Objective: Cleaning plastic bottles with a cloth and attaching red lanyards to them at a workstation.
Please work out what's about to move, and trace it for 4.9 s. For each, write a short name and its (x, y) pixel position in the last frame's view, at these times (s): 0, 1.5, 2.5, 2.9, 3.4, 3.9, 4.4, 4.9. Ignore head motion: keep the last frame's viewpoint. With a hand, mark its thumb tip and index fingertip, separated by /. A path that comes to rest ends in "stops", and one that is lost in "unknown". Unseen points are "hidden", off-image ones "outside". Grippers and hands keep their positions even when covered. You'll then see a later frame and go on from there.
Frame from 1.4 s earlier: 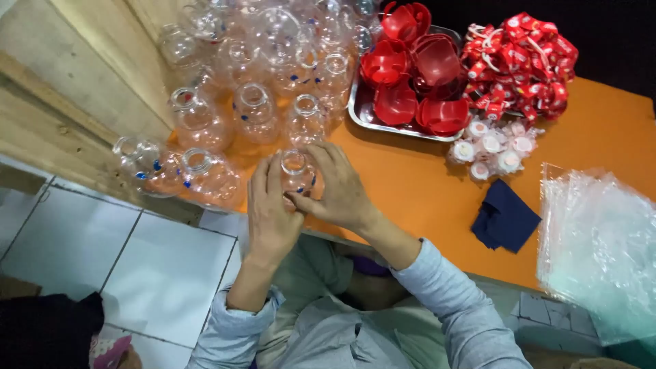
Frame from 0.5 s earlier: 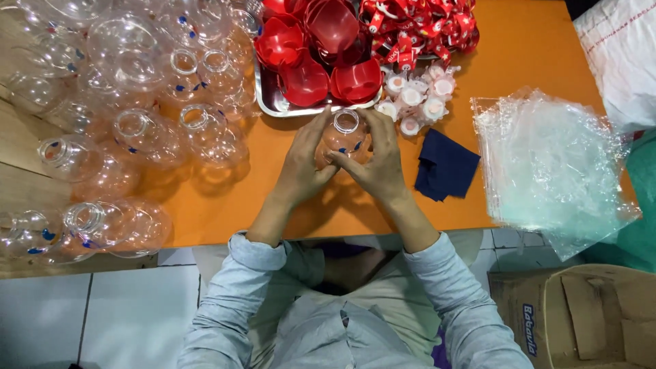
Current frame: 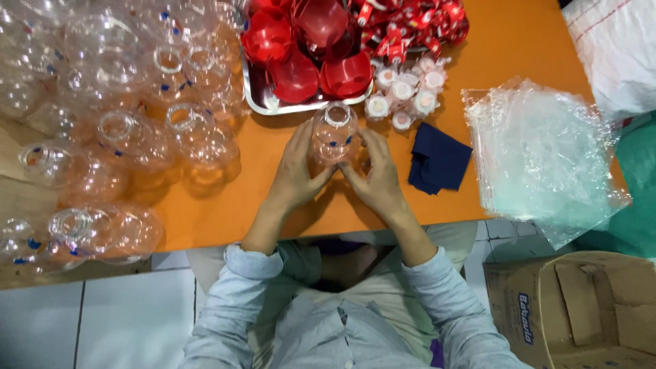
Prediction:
clear plastic bottle with painted face: (335, 136) (337, 139) (339, 139) (333, 167) (336, 162) (338, 157) (353, 192) (348, 206)
dark blue cloth: (439, 160) (413, 165) (392, 141) (342, 144) (334, 151) (366, 170) (361, 149) (362, 154)
left hand: (334, 169)/(315, 120) (407, 177)/(387, 149) (358, 162)/(324, 115) (359, 181)/(339, 147) (350, 187)/(337, 159) (357, 190)/(343, 156) (358, 210)/(361, 187) (334, 202)/(342, 213)
right hand: (338, 163)/(357, 128) (426, 161)/(416, 168) (407, 150)/(397, 139) (351, 174)/(342, 138) (333, 175)/(317, 157) (380, 190)/(361, 160) (384, 162)/(352, 160) (352, 149)/(353, 152)

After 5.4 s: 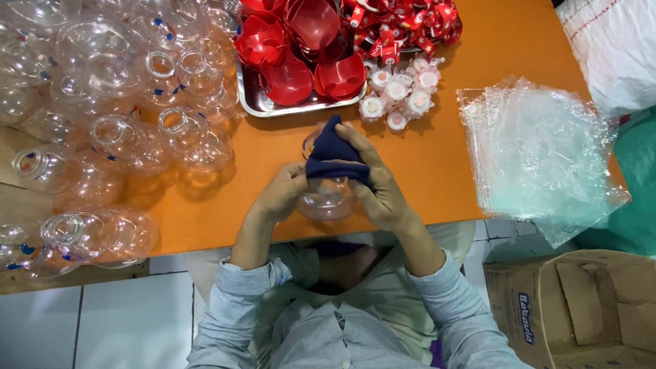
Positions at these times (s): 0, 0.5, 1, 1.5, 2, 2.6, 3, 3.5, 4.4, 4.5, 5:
clear plastic bottle with painted face: (326, 182) (322, 166) (330, 154) (311, 147) (301, 142) (316, 143) (320, 148) (306, 156) (284, 154) (285, 152) (301, 162)
dark blue cloth: (335, 156) (360, 173) (365, 165) (338, 155) (325, 159) (335, 164) (352, 159) (331, 162) (313, 170) (318, 165) (331, 148)
left hand: (320, 181)/(325, 180) (322, 174)/(331, 161) (337, 194)/(317, 139) (338, 187)/(297, 128) (322, 181)/(283, 126) (332, 188)/(303, 132) (303, 178)/(310, 128) (296, 159)/(301, 141) (247, 157)/(265, 131) (245, 156)/(267, 133) (308, 166)/(306, 138)
right hand: (350, 173)/(335, 133) (360, 199)/(357, 176) (338, 190)/(354, 146) (348, 188)/(329, 152) (339, 201)/(315, 166) (348, 195)/(327, 164) (363, 161)/(351, 133) (348, 167)/(329, 141) (300, 210)/(306, 172) (304, 207)/(314, 165) (342, 162)/(322, 132)

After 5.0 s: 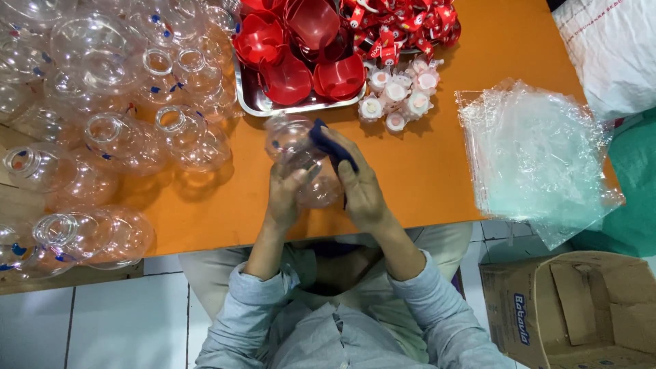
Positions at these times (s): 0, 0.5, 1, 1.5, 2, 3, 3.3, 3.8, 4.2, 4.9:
clear plastic bottle with painted face: (302, 162) (330, 185) (312, 212) (308, 167) (327, 176) (317, 165) (328, 152) (318, 149) (317, 147) (310, 143)
dark blue cloth: (334, 149) (331, 145) (327, 166) (334, 168) (338, 173) (348, 164) (364, 153) (346, 175) (340, 174) (335, 171)
left hand: (309, 166)/(307, 138) (335, 197)/(334, 178) (310, 196)/(325, 200) (316, 194)/(312, 146) (331, 211)/(307, 138) (305, 170)/(304, 141) (320, 157)/(311, 124) (327, 155)/(301, 122) (323, 152)/(300, 122) (320, 144)/(313, 126)
right hand: (345, 163)/(325, 132) (348, 134)/(323, 131) (312, 202)/(301, 184) (335, 211)/(330, 165) (319, 194)/(318, 168) (361, 153)/(331, 143) (360, 158)/(350, 137) (337, 188)/(328, 163) (336, 184)/(335, 161) (319, 178)/(325, 158)

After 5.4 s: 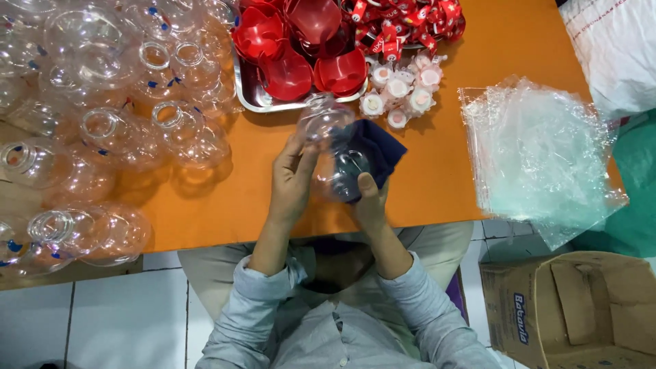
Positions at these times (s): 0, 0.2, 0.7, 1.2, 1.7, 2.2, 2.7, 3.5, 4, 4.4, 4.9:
clear plastic bottle with painted face: (332, 149) (322, 149) (314, 140) (317, 146) (318, 135) (311, 129) (301, 131) (327, 157) (322, 152) (318, 148) (314, 143)
dark blue cloth: (369, 154) (356, 170) (344, 169) (351, 170) (354, 140) (359, 146) (328, 150) (339, 110) (317, 137) (354, 148) (343, 152)
left hand: (316, 144)/(320, 122) (321, 146)/(319, 130) (316, 140)/(313, 126) (328, 144)/(313, 121) (307, 127)/(318, 121) (278, 122)/(300, 103) (313, 138)/(301, 113) (336, 166)/(309, 105) (318, 147)/(302, 116) (327, 154)/(317, 126) (332, 147)/(318, 121)
right hand: (357, 174)/(366, 155) (326, 174)/(345, 141) (343, 186)/(343, 151) (349, 177)/(335, 158) (357, 143)/(354, 131) (349, 160)/(356, 141) (326, 157)/(336, 126) (329, 103)/(322, 89) (302, 163)/(291, 139) (335, 154)/(326, 128) (310, 175)/(339, 132)

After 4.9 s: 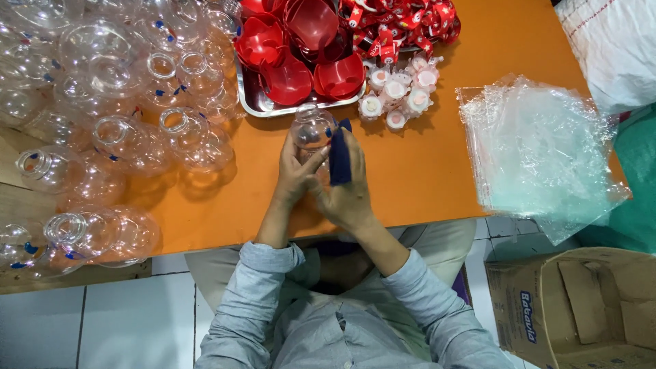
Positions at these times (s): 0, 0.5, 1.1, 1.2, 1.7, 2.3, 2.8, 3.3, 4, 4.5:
clear plastic bottle with painted face: (314, 147) (303, 142) (329, 143) (325, 139) (316, 137) (328, 160) (323, 153) (319, 148) (335, 169) (331, 168)
dark blue cloth: (340, 154) (331, 149) (353, 158) (351, 164) (348, 157) (359, 145) (359, 166) (337, 170) (363, 139) (359, 156)
left hand: (331, 149)/(317, 125) (306, 142)/(309, 122) (336, 150)/(322, 148) (336, 150)/(324, 126) (336, 153)/(308, 123) (333, 169)/(311, 115) (305, 143)/(312, 119) (298, 145)/(309, 127) (347, 174)/(329, 163) (346, 186)/(328, 152)
right hand: (310, 177)/(337, 135) (330, 179)/(334, 136) (355, 136)/(338, 139) (357, 131)/(334, 138) (344, 165)/(362, 127) (365, 150)/(347, 165) (353, 174)/(357, 151) (339, 178)/(328, 159) (370, 126)/(354, 123) (365, 133)/(349, 136)

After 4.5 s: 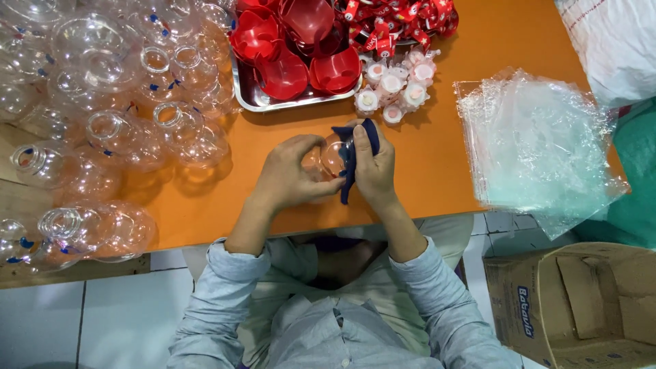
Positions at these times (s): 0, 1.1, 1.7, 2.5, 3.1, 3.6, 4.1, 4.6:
clear plastic bottle with painted face: (327, 164) (332, 175) (324, 187) (313, 190) (302, 157) (309, 151) (313, 152) (293, 146)
dark blue cloth: (355, 152) (361, 145) (346, 148) (330, 147) (344, 142) (339, 162) (349, 155) (311, 147)
left hand: (342, 182)/(324, 148) (352, 197)/(324, 168) (324, 184)/(316, 178) (301, 187)/(322, 161) (290, 149)/(303, 133) (307, 148)/(304, 142) (307, 149)/(315, 146) (281, 132)/(315, 123)
right hand: (360, 128)/(344, 131) (337, 124)/(343, 152) (344, 113)/(326, 131) (340, 134)/(296, 134) (347, 156)/(325, 148) (332, 155)/(335, 148) (350, 140)/(334, 145) (297, 176)/(300, 136)

